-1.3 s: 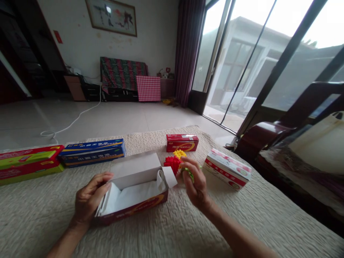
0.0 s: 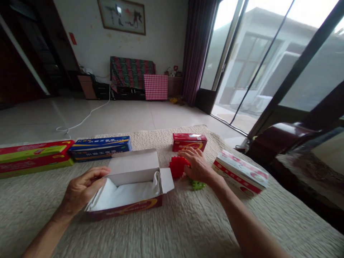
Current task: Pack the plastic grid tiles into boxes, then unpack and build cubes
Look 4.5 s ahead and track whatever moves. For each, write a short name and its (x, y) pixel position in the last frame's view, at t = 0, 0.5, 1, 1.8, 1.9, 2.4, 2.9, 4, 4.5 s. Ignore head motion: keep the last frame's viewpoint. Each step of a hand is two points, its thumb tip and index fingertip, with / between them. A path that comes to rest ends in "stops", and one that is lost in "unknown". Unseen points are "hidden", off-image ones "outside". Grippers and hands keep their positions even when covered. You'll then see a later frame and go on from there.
open red cardboard box: (130, 191) (130, 191) (129, 190) (128, 191) (128, 191) (117, 188) (118, 188) stops
red triangular tile: hidden hidden hidden hidden hidden (174, 180) (176, 210) stops
left hand: (105, 179)/(106, 176) (106, 178)/(107, 176) (106, 178)/(106, 176) (105, 179)/(105, 175) (105, 179)/(106, 175) (94, 177)/(94, 172) (95, 177)/(96, 172) stops
right hand: (187, 165)/(176, 156) (186, 166)/(174, 157) (185, 166)/(175, 158) (183, 165)/(177, 160) (184, 165)/(177, 159) (178, 185)/(172, 181) (177, 166)/(172, 160) (170, 191)/(175, 188) (171, 194)/(171, 189)

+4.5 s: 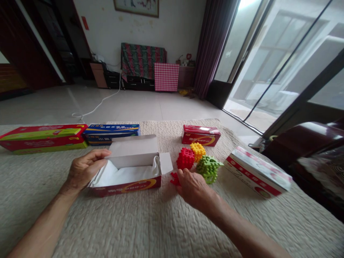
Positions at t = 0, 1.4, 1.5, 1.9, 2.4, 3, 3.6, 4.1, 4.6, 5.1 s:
open red cardboard box: (130, 171) (132, 174) (130, 173) (130, 173) (130, 174) (133, 180) (132, 182) (138, 179) (139, 179) (136, 179)
red triangular tile: (176, 179) (178, 191) stops
red four-pane window tile: hidden hidden hidden hidden (186, 155) (138, 167) (132, 173) (128, 182) stops
left hand: (109, 160)/(108, 156) (108, 161)/(110, 156) (107, 161)/(110, 157) (108, 161)/(112, 157) (108, 160)/(112, 158) (113, 163)/(120, 160) (112, 164)/(119, 160) (116, 168)/(123, 158) (108, 175)/(128, 157) (113, 168)/(122, 161)
right hand: (179, 185)/(179, 180) (195, 161)/(189, 152) (202, 155)/(192, 144) (193, 157)/(184, 146) (191, 159)/(182, 147) (140, 176)/(132, 164) (133, 180)/(128, 170) (146, 156)/(141, 154) (156, 148)/(151, 143) (193, 157)/(183, 148)

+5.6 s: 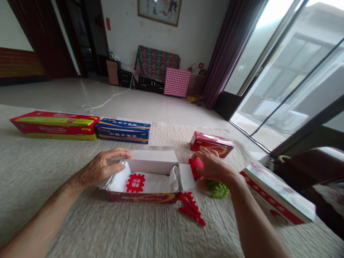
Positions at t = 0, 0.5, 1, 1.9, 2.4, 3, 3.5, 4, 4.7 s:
open red cardboard box: (144, 180) (145, 182) (144, 183) (145, 180) (143, 182) (141, 186) (142, 186) (143, 186) (145, 186)
solid red square tile: (196, 163) (173, 164) (153, 185) (153, 185) (153, 185) (152, 185) (152, 185) (153, 185) (157, 185)
red open-frame square tile: hidden hidden hidden (195, 164) (195, 157) (138, 176) (136, 182) stops
right hand: (201, 167)/(193, 162) (174, 172)/(167, 163) (173, 173)/(165, 164) (199, 169)/(190, 158) (195, 163)/(190, 152) (135, 180)/(136, 170) (155, 178)/(154, 189) (155, 178)/(151, 184) (154, 192)/(156, 185)

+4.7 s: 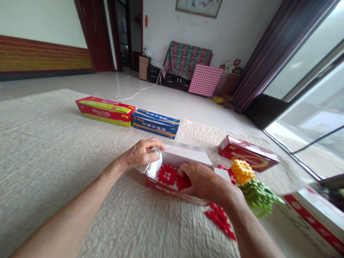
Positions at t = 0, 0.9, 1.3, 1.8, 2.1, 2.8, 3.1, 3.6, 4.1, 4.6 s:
red square grid tile: hidden hidden hidden (227, 173) (228, 173) (192, 175) (186, 185) stops
solid red square tile: hidden hidden hidden hidden hidden hidden hidden (225, 173) (230, 171) (177, 169)
right hand: (182, 187)/(185, 182) (192, 182)/(192, 177) (247, 164)/(241, 161) (233, 179)/(228, 174) (235, 178)/(230, 175) (200, 186)/(195, 180) (213, 179)/(207, 171) (228, 180)/(224, 174) (235, 176)/(229, 171) (177, 176)/(174, 169)

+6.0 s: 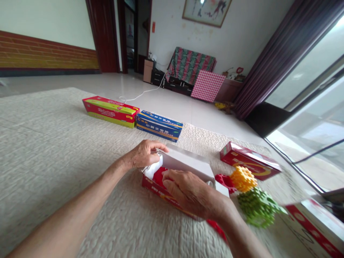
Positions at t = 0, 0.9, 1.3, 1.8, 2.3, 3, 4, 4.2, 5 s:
red square tile with cutout: hidden (226, 181) (223, 181) (202, 176) (186, 191) (183, 193) (183, 193) hidden hidden
red square tile with cutout: hidden hidden hidden hidden hidden (223, 182) (198, 179) (188, 187) (185, 193)
right hand: (169, 189)/(168, 196) (235, 189)/(224, 177) (228, 187)/(223, 181) (208, 185)/(204, 173) (194, 196)/(194, 188) (233, 189)/(226, 182) (204, 190)/(202, 181) (194, 196)/(194, 190) (238, 189)/(228, 176)

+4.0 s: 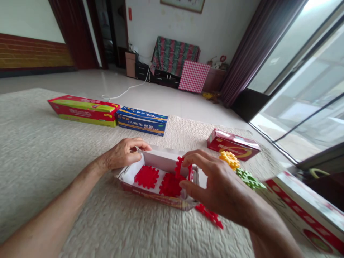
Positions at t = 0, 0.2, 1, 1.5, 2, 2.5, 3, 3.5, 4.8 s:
red square tile with cutout: (183, 170) (175, 178) (172, 185) (172, 185) (172, 185) hidden hidden hidden hidden
red square tile with cutout: hidden hidden (210, 169) (208, 167) (199, 160) (142, 173) (143, 175) stops
right hand: (186, 180)/(184, 172) (178, 188)/(177, 182) (222, 172)/(213, 162) (211, 170)/(209, 169) (198, 167)/(196, 153) (147, 174)/(146, 166) (154, 181)/(154, 190) (159, 182)/(156, 187) (150, 179)/(148, 178)

